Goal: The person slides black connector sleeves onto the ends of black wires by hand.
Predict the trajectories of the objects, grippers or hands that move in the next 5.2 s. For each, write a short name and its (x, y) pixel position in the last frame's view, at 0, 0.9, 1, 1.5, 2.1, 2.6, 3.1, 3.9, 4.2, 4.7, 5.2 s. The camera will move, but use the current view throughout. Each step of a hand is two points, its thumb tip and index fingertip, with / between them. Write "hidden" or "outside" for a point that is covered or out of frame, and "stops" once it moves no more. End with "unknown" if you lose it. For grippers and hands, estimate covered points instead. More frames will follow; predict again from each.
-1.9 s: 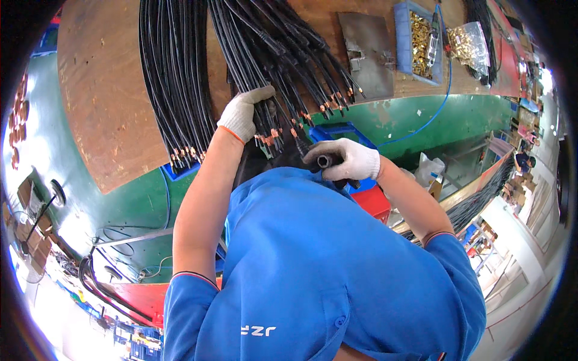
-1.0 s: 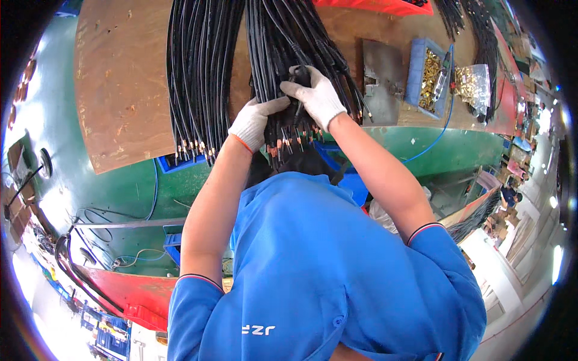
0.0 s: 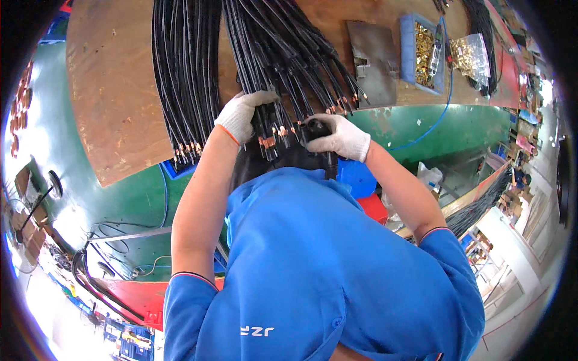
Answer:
bundle of black wires: (256, 70) (251, 70) (246, 69) (248, 66) (252, 66) (258, 66) (253, 70) (247, 64) (249, 60) (256, 60) (256, 61)
handful of black connector sleeves: (317, 132) (282, 82) (275, 61) (292, 83) (306, 127) (314, 150) (295, 122) (297, 76) (311, 95) (309, 138) (302, 143)
left hand: (272, 93)/(278, 92) (262, 91)/(269, 95) (254, 91)/(261, 95) (266, 89)/(269, 91) (265, 89)/(271, 92) (277, 88)/(278, 87) (273, 88)/(275, 87) (262, 86)/(266, 90) (260, 86)/(267, 89) (269, 79)/(275, 81) (275, 85)/(276, 81)
right hand: (312, 149)/(304, 130) (276, 92)/(276, 87) (267, 70)/(270, 65) (277, 90)/(280, 89) (298, 141)/(292, 125) (309, 164)/(302, 148) (290, 131)/(285, 133) (298, 78)/(301, 66) (306, 102)/(302, 91) (304, 150)/(304, 132) (300, 160)/(297, 155)

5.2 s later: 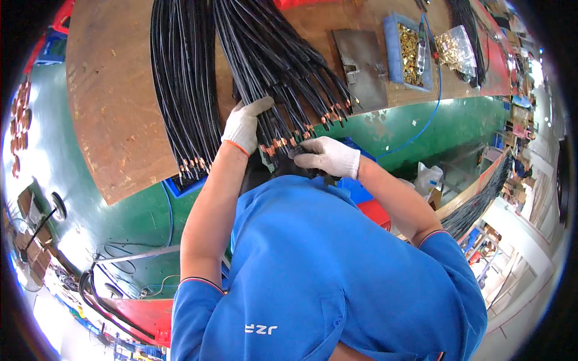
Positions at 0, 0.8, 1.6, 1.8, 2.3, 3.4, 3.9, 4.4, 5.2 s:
bundle of black wires: (251, 77) (242, 77) (248, 78) (249, 76) (245, 80) (245, 71) (221, 69) (221, 66) (248, 48)
handful of black connector sleeves: (301, 152) (259, 82) (304, 150) (307, 154) (283, 132) hidden hidden hidden hidden
left hand: (271, 99)/(272, 94) (256, 99)/(265, 99) (267, 99)/(269, 98) (269, 98)/(269, 96) (267, 104)/(267, 99) (235, 117)/(233, 117) (223, 130)/(219, 127) (222, 130)/(219, 127) (235, 101)/(242, 109)
right hand: (300, 168)/(297, 164) (258, 92)/(260, 69) (301, 163)/(293, 141) (304, 170)/(298, 145) (279, 139)/(279, 130) outside outside outside (321, 7)/outside

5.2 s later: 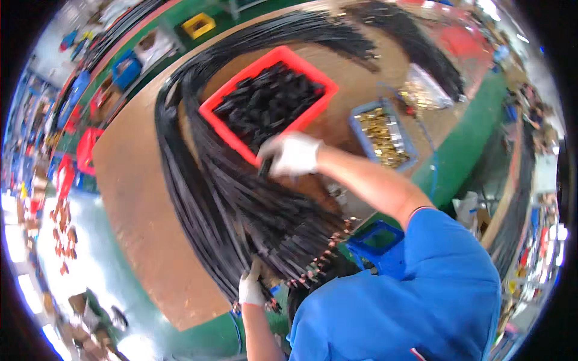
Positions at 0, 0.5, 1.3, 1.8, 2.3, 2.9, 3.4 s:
bundle of black wires: (248, 217) (242, 211) (250, 239) (256, 244) (258, 242) (258, 242) (249, 247)
handful of black connector sleeves: (266, 165) (270, 244) (304, 270) (314, 281) (322, 291) (300, 275) (270, 233)
left hand: (256, 263)/(264, 265) (260, 255)/(263, 249) (264, 259)/(271, 260) (270, 255)/(274, 254) (275, 254)/(277, 251) (275, 256)/(276, 252) (260, 260)/(269, 261)
right hand: (279, 171)/(267, 163) (265, 259)/(268, 250) (298, 278)/(301, 265) (313, 292)/(307, 278) (315, 301)/(316, 286) (292, 285)/(297, 278) (255, 240)/(263, 227)

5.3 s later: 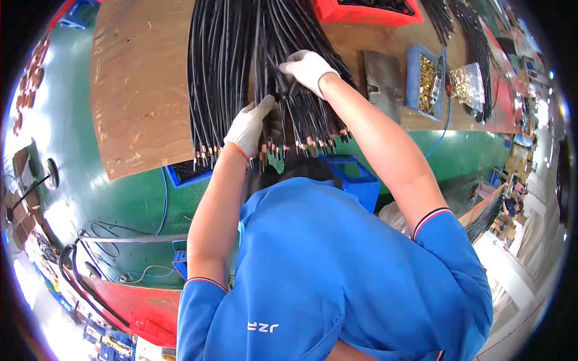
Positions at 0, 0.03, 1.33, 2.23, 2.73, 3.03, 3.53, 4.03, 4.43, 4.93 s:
bundle of black wires: (269, 77) (269, 77) (279, 76) (272, 77) (275, 78) stops
handful of black connector sleeves: (289, 81) (289, 81) (335, 157) (295, 89) (306, 106) (321, 131) (332, 157) (293, 87) hidden hidden
left hand: (272, 95)/(279, 108) (273, 95)/(279, 108) (296, 98)/(297, 99) (280, 95)/(285, 105) (288, 102)/(293, 105) (290, 101)/(294, 102) (301, 98)/(302, 100) (281, 97)/(288, 107) (249, 112)/(237, 101) (238, 108)/(230, 100)
right hand: (282, 72)/(288, 70) (280, 67)/(287, 67) (332, 166)/(328, 149) (293, 80)/(293, 78) (305, 110)/(307, 100) (318, 141)/(314, 122) (330, 171)/(323, 143) (288, 88)/(294, 80) (303, 87)/(307, 80) (344, 102)/(342, 100)

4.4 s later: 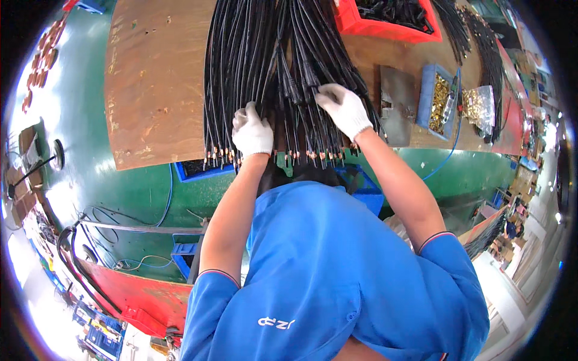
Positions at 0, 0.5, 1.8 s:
left hand: (264, 116)/(254, 104) (254, 110)/(246, 101) (256, 120)/(239, 121)
right hand: (320, 98)/(325, 91) (358, 116)/(357, 113) (375, 12)/(391, 8)

